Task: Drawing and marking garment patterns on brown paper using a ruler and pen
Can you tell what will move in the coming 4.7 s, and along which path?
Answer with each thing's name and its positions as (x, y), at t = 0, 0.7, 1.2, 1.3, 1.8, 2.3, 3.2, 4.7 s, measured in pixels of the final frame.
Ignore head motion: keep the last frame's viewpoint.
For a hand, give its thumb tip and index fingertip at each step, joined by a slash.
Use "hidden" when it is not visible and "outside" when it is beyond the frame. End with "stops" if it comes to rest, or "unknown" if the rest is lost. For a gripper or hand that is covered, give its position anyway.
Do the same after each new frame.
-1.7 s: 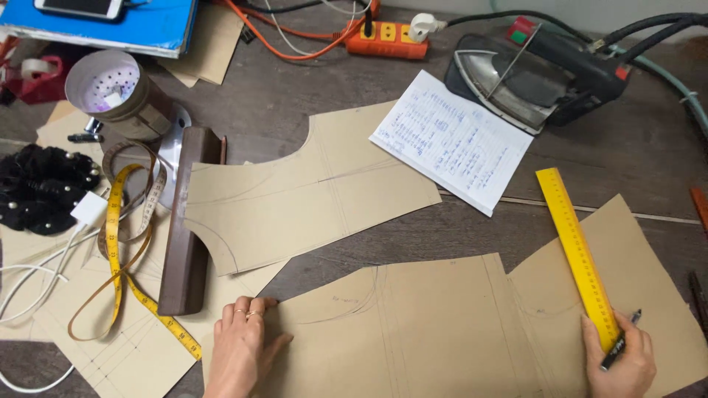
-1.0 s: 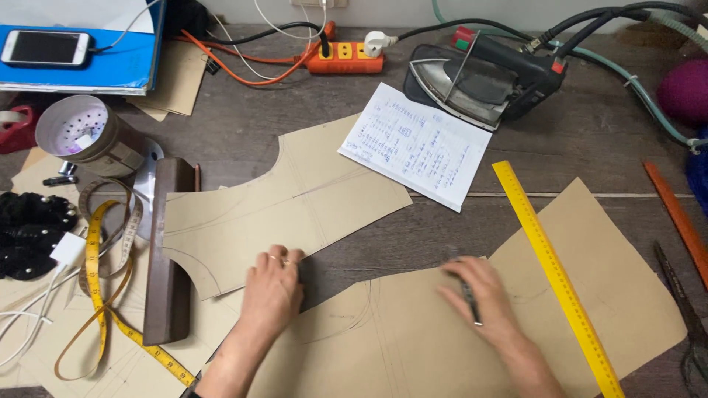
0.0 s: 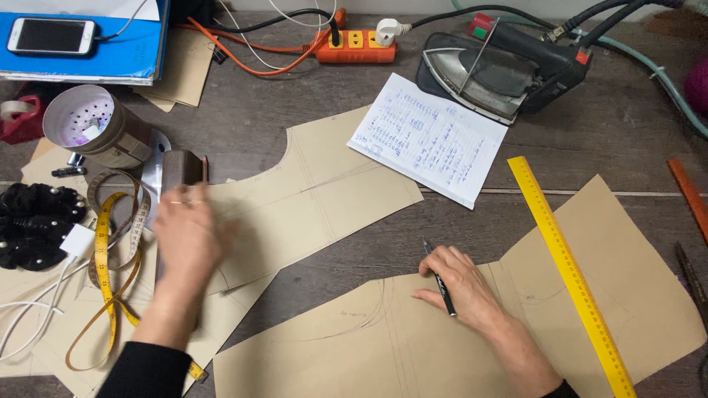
black pen: (440, 283) (428, 284) (429, 287) (431, 288) (462, 261) (443, 269) (438, 256) (432, 251)
cut-out beige bodice pattern with dart lines: (297, 199) (296, 203) (202, 285) (195, 327) (274, 340) (317, 333) (379, 318) (381, 317)
left hand: (246, 227)/(205, 187) (213, 204)/(218, 203) (71, 311)/(80, 301) (65, 349)/(77, 338) (187, 322)/(202, 329) (243, 301)/(257, 304) (297, 288)/(315, 273) (380, 325)/(371, 288)
right hand: (413, 295)/(424, 278) (405, 297)/(415, 281) (406, 294)/(415, 280) (408, 289)/(415, 284) (437, 246)/(437, 249) (411, 269)/(426, 255) (415, 250)/(422, 248) (413, 243)/(417, 245)

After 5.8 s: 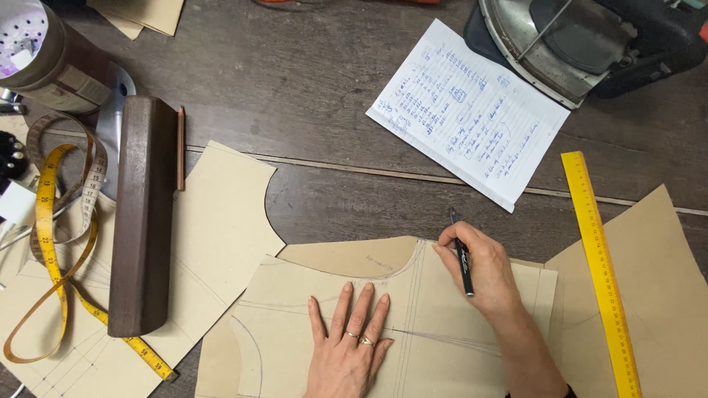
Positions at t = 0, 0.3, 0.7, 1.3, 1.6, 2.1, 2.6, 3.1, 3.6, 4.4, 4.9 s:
black pen: (462, 256) (460, 255) (461, 252) (466, 247) (466, 246) (466, 246) (465, 247) (465, 246) (463, 247) (391, 265) (382, 271)
cut-out beige bodice pattern with dart lines: (391, 329) (388, 329) (393, 326) (400, 316) (401, 315) (400, 316) (400, 318) (401, 319) (394, 324) (390, 326) (389, 326)
left hand: (394, 338)/(387, 298) (393, 337)/(387, 297) (394, 334)/(388, 295) (399, 327)/(393, 288) (400, 326)/(394, 288) (399, 326)/(394, 288) (399, 327)/(393, 290) (403, 329)/(383, 285) (400, 310)/(407, 271) (400, 302)/(376, 275) (399, 301)/(375, 276)
right hand: (438, 245)/(444, 248) (436, 243)/(445, 247) (437, 241)/(445, 244) (442, 236)/(448, 238) (443, 235)/(449, 237) (443, 234)/(449, 237) (441, 237)/(448, 241) (441, 237)/(449, 240) (440, 237)/(447, 239) (367, 270)/(364, 272) (362, 277)/(354, 278)

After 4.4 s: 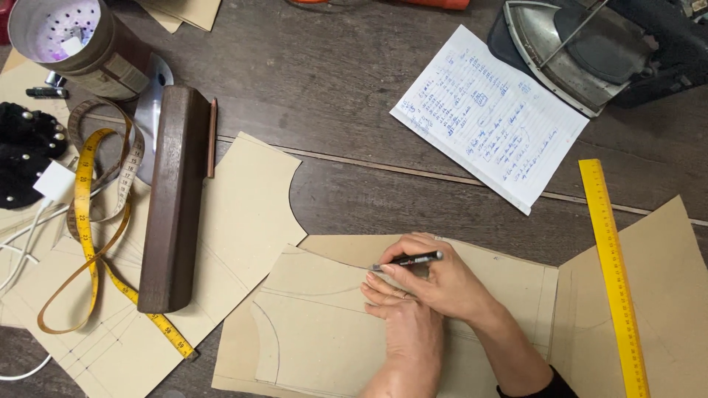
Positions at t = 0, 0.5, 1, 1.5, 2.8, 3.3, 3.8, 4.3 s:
black pen: (409, 261) (401, 266) (444, 267) (437, 265) (435, 263) (457, 241) (470, 232) (457, 245)
left hand: (411, 300)/(389, 273) (410, 300)/(388, 274) (414, 301)/(409, 281) (415, 303)/(409, 279) (412, 304)/(400, 280) (416, 296)/(438, 256) stops
right hand: (386, 265)/(383, 266) (381, 270)/(373, 271) (420, 273)/(413, 273) (413, 272)/(410, 271) (413, 271)/(410, 270) (437, 248)/(434, 246) (449, 235)/(445, 233) (437, 250)/(432, 246)

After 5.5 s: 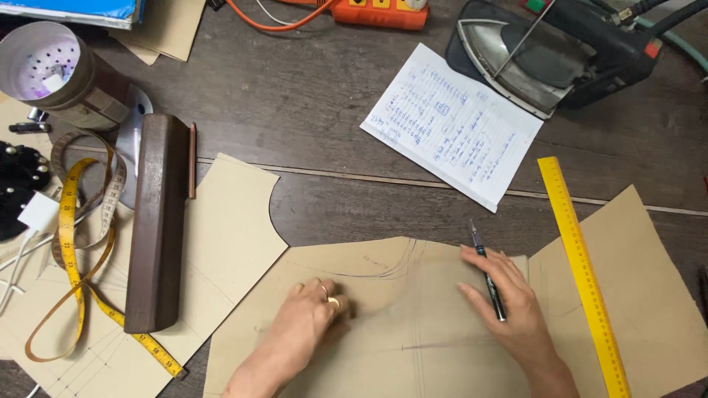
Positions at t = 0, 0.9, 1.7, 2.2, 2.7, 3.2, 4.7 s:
black pen: (488, 274) (463, 252) (647, 310) (506, 314) (515, 324) (525, 325) (446, 247)
cut-out beige bodice pattern with dart lines: (389, 348) (204, 189) stops
long brown paper sheet with drawn armhole: (354, 271) (354, 271) (464, 298) (382, 266) (355, 256) (345, 255) (354, 261)
left hand: (331, 318)/(340, 318) (176, 229)/(161, 206) (313, 305)/(301, 273) (315, 305)/(308, 285) (295, 300)/(285, 282) (283, 302)/(268, 278) (389, 234)/(395, 223)
right hand: (463, 287)/(464, 257) (439, 266)/(448, 253) (594, 304)/(603, 303) (486, 308)/(486, 301) (505, 317)/(490, 305) (514, 316)/(497, 291) (437, 245)/(431, 237)

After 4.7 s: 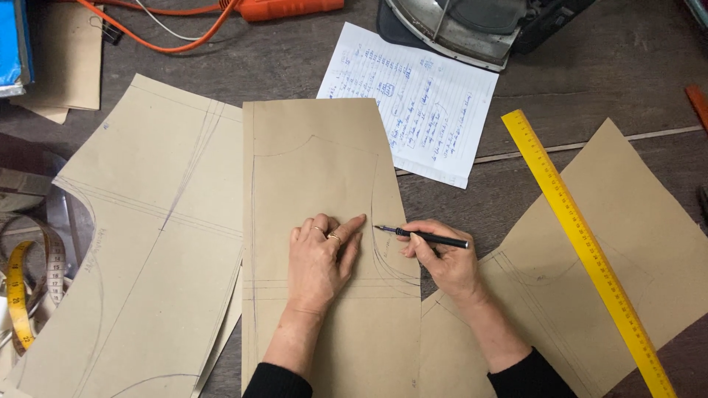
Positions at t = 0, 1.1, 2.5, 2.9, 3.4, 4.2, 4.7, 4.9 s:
black pen: (423, 235) (422, 228) (428, 236) (428, 236) (429, 236) (431, 237) (434, 239) (437, 239)
right hand: (413, 236)/(405, 229) (411, 230)/(404, 219) (417, 238)/(409, 235) (417, 237)/(409, 233) (416, 236)/(409, 235) (420, 239)/(412, 240) (421, 240)/(415, 243) (424, 240)/(419, 247)

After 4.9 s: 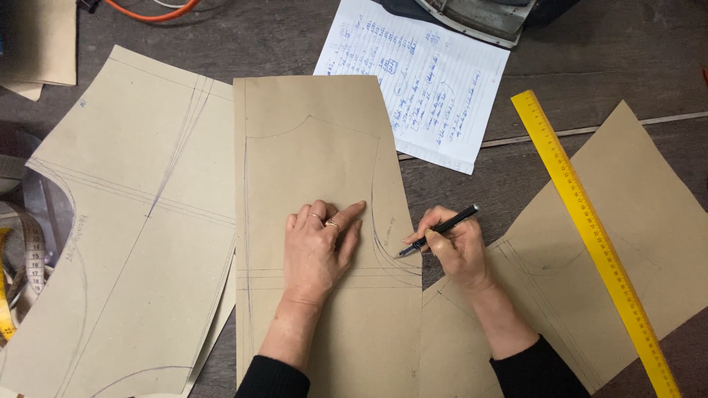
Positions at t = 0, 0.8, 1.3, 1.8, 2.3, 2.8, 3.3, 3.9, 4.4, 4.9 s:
black pen: (438, 231) (438, 231) (452, 227) (437, 231) (435, 230) (437, 231) (437, 230) (439, 229) (442, 228) (527, 233)
right hand: (425, 233)/(419, 240) (425, 229)/(422, 237) (424, 233)/(421, 231) (420, 240)/(412, 241) (417, 238)/(410, 238) (421, 238)/(413, 239) (422, 238)/(415, 241) (425, 240)/(419, 245) (425, 239)/(422, 246) (497, 221)/(479, 210)

